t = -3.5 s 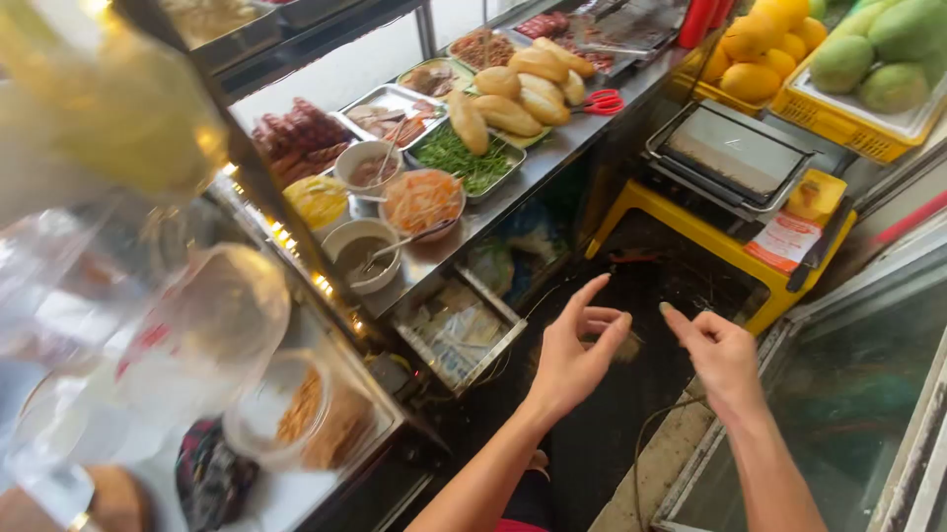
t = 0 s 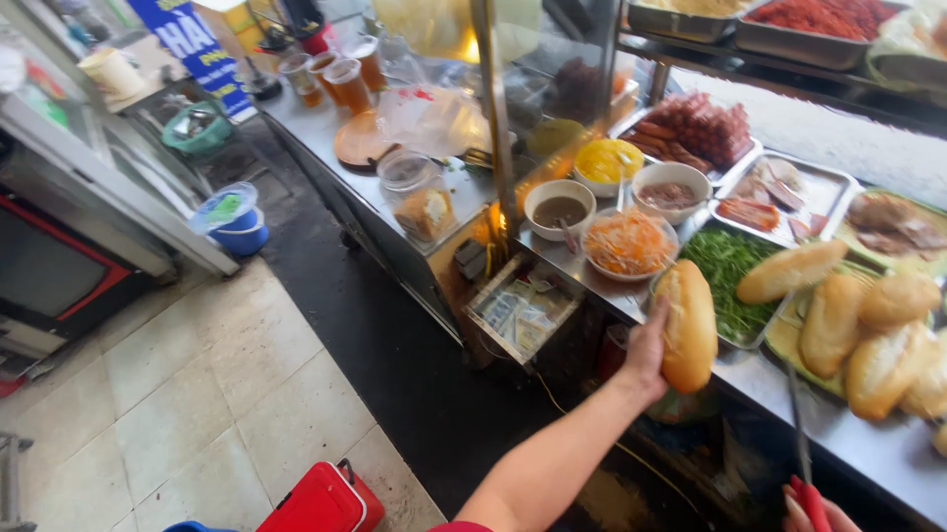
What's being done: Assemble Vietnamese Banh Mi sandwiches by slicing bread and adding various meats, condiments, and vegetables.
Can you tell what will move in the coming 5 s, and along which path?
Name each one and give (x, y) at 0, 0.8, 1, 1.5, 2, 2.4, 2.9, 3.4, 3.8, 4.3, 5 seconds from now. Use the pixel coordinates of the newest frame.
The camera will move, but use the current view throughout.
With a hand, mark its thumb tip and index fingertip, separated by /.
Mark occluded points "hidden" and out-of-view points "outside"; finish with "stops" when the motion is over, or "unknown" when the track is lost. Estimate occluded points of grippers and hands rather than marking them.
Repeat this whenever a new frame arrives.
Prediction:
red-handled scissors: (803, 476) (719, 449) (710, 442) (698, 408) (673, 368) (673, 350) (782, 431) outside outside outside outside
golden baguette: (685, 325) (625, 271) (625, 272) (648, 304) (645, 307) (641, 319) (692, 337) outside outside outside outside
long pale-golden baguette: (898, 300) (898, 300) (898, 300) (898, 300) (898, 300) (898, 300) (898, 300) (922, 303) (910, 295) (836, 327) (871, 316)
left hand: (658, 299)/(678, 303) (599, 247)/(608, 245) (599, 249)/(611, 248) (624, 279)/(643, 282) (620, 281)/(636, 282) (627, 298)/(636, 299) (686, 306)/(685, 308) (932, 343)/(869, 295) (924, 323)/(877, 305) (866, 360)/(820, 321) (936, 378)/(927, 377)
right hand: (798, 490)/(764, 478) (731, 465)/(683, 462) (713, 459)/(669, 455) (678, 425)/(655, 415) (677, 381)/(643, 385) (693, 349)/(643, 365) (777, 446)/(739, 436) outside outside outside outside

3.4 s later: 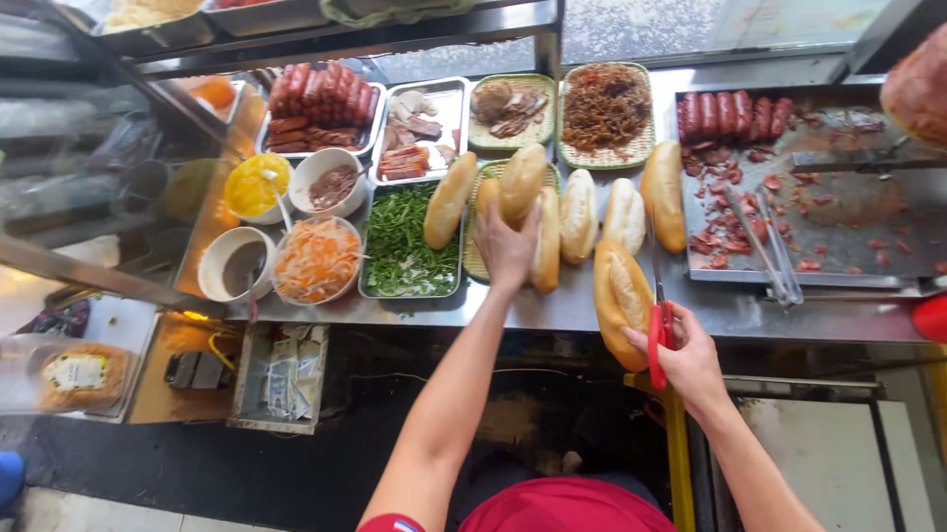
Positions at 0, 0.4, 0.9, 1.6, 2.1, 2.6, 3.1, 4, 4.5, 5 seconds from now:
red-handled scissors: (658, 318) (635, 222) (616, 220) (714, 249) (672, 250) hidden hidden (378, 337) hidden hidden
golden baguette: (623, 303) (603, 232) (595, 220) (665, 251) (576, 225) stops
long pale-golden baguette: (521, 180) (513, 176) (480, 245) (512, 196) stops
pale slit baguette: (579, 216) (579, 216) (579, 216) (572, 201) (510, 259) (453, 333) (329, 420) (182, 340) (109, 293) (119, 290)
left hand: (540, 211)/(489, 198) (522, 203)/(501, 199) (498, 270)/(466, 250) (579, 217)/(577, 218) (499, 278)/(486, 251) (438, 354)/(426, 332) (262, 467)/(238, 449) (163, 380)/(151, 339) (159, 313)/(77, 302) (163, 305)/(91, 296)
right hand: (634, 337)/(659, 304) (606, 247)/(629, 232) (601, 241)/(641, 227) (689, 277)/(717, 255) (651, 268)/(671, 255) (617, 283)/(614, 253) (368, 410)/(368, 328) (192, 353)/(182, 285) (180, 246)/(190, 249) (235, 216)/(228, 187)

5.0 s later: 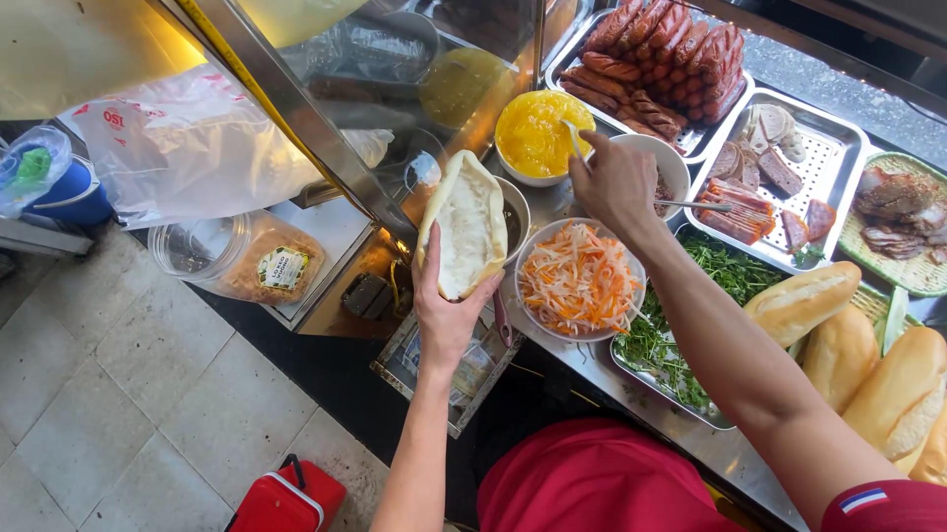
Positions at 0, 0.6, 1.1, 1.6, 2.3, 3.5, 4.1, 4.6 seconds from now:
pale slit baguette: (462, 226) (504, 195) (469, 206) (467, 208) (478, 207) (531, 176) (499, 173) (498, 176)
metal butter spoon: (576, 142) (568, 138) (552, 138) (563, 125) (566, 141) (597, 162) (596, 158) (583, 177)
left hand: (499, 278)/(436, 220) (533, 248)/(476, 190) (502, 255)/(443, 200) (501, 256)/(443, 204) (512, 253)/(454, 201) (560, 245)/(500, 171) (527, 244)/(470, 175) (526, 251)/(468, 182)
right hand: (580, 178)/(589, 133) (579, 170)/(556, 143) (522, 175)/(520, 167) (586, 111)/(582, 107) (606, 119)/(591, 126) (624, 176)/(612, 164) (653, 170)/(638, 162) (635, 166)/(614, 168)

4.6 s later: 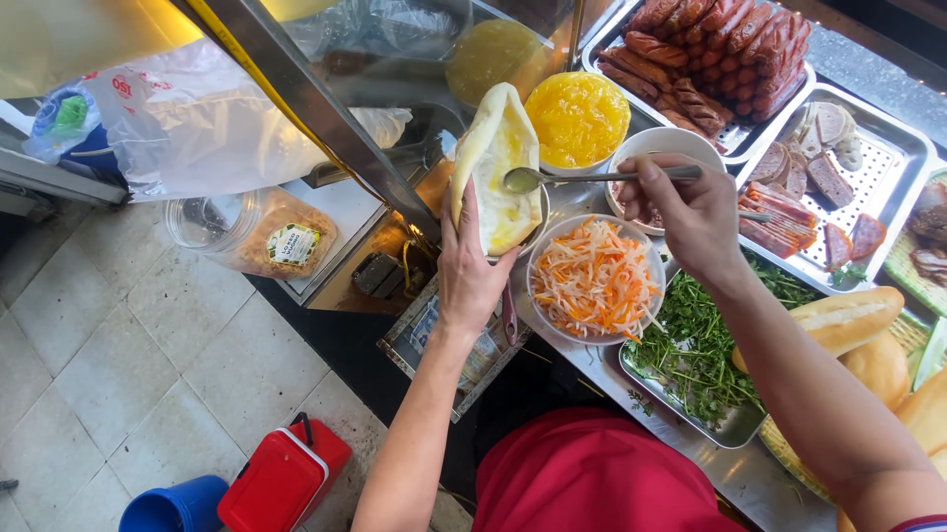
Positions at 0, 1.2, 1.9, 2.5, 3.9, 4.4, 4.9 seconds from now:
pale slit baguette: (497, 170) (516, 182) (556, 195) (597, 169) (576, 187) (549, 183) (787, 327)
metal butter spoon: (589, 177) (635, 184) (635, 184) hidden hidden hidden hidden
metal pâté spoon: (752, 216) (717, 200) (721, 236) (691, 266) (782, 175) (765, 205) hidden
left hand: (521, 251)/(463, 175) (563, 255)/(496, 174) (594, 266)/(548, 177) (636, 253)/(575, 153) (605, 277)/(560, 194) (587, 272)/(524, 181) (816, 449)/(846, 332)
right hand: (645, 172)/(623, 171) (724, 202)/(734, 180) (738, 244)/(714, 244) (676, 329)/(667, 306) (787, 170)/(761, 170) (759, 202)/(742, 201) outside

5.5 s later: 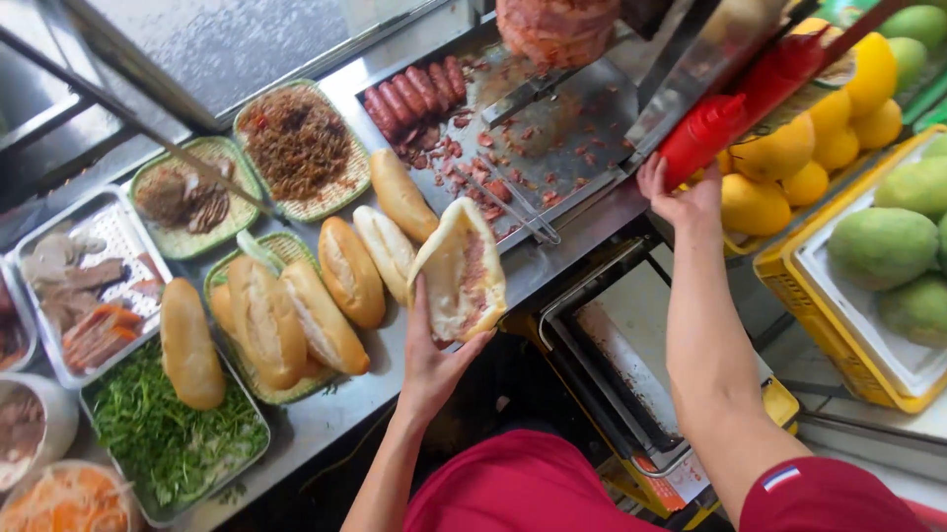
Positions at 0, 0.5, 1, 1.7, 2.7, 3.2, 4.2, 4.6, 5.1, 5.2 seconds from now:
pale slit baguette: (459, 272) (459, 267) (423, 282) (328, 233) (315, 227) (315, 227) (315, 227) (315, 227) hidden hidden
pale slit baguette: (386, 251) (386, 251) (386, 251) (386, 251) (409, 254) (342, 361) outside outside outside outside
red squeeze bottle: (695, 142) (527, 241) (470, 284) (630, 194) (684, 193) (684, 193) hidden hidden hidden hidden
left hand: (486, 334)/(413, 272) (481, 324)/(405, 271) (436, 344)/(360, 296) (354, 248)/(281, 224) (423, 271)/(398, 253) (328, 412)/(310, 379) outside outside outside outside
right hand: (710, 147)/(652, 154) (524, 260)/(556, 211) (456, 300)/(479, 252) (667, 179)/(626, 185) (478, 256)/(466, 240) (385, 342)/(349, 277) outside outside outside outside

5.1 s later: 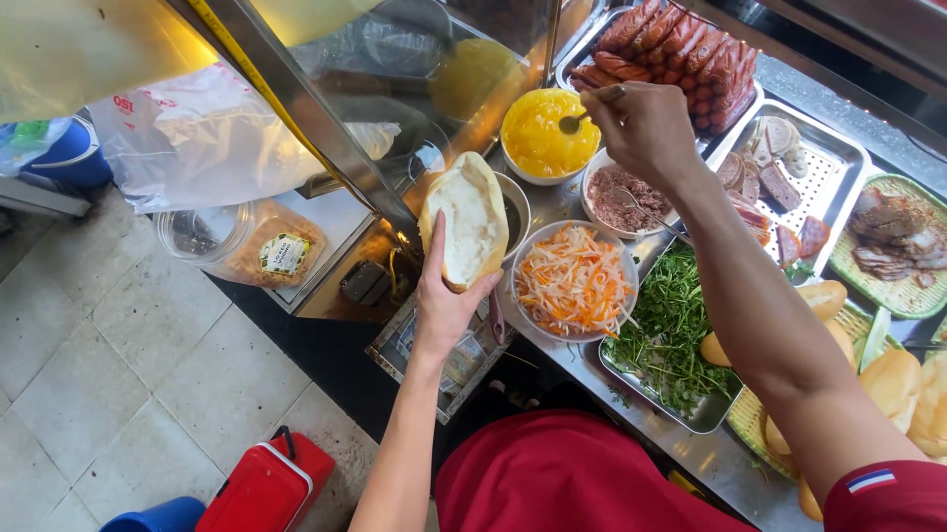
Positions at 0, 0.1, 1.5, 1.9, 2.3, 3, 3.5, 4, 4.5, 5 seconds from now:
pale slit baguette: (465, 222) (463, 206) (490, 165) (497, 157) (478, 154) (473, 184) (472, 187) (493, 145) (487, 166) (489, 171)
metal butter spoon: (589, 111) (586, 105) (558, 132) (566, 226) (528, 208) (569, 149) (570, 144) (546, 236) (612, 140) hidden
left hand: (499, 276)/(440, 209) (497, 263)/(439, 195) (522, 228)/(464, 149) (520, 229)/(470, 142) (501, 228)/(451, 144) (498, 250)/(443, 173) (498, 252)/(443, 174) (514, 223)/(467, 138) (507, 240)/(460, 161) (513, 245)/(455, 159)
right hand: (585, 104)/(585, 102) (591, 95)/(591, 89) (599, 128)/(584, 129) (588, 225)/(574, 213) (558, 247)/(538, 225) (575, 147)/(572, 144) (586, 135)/(575, 141) (575, 259)/(548, 237) (633, 144)/(620, 142) (590, 209)/(613, 172)

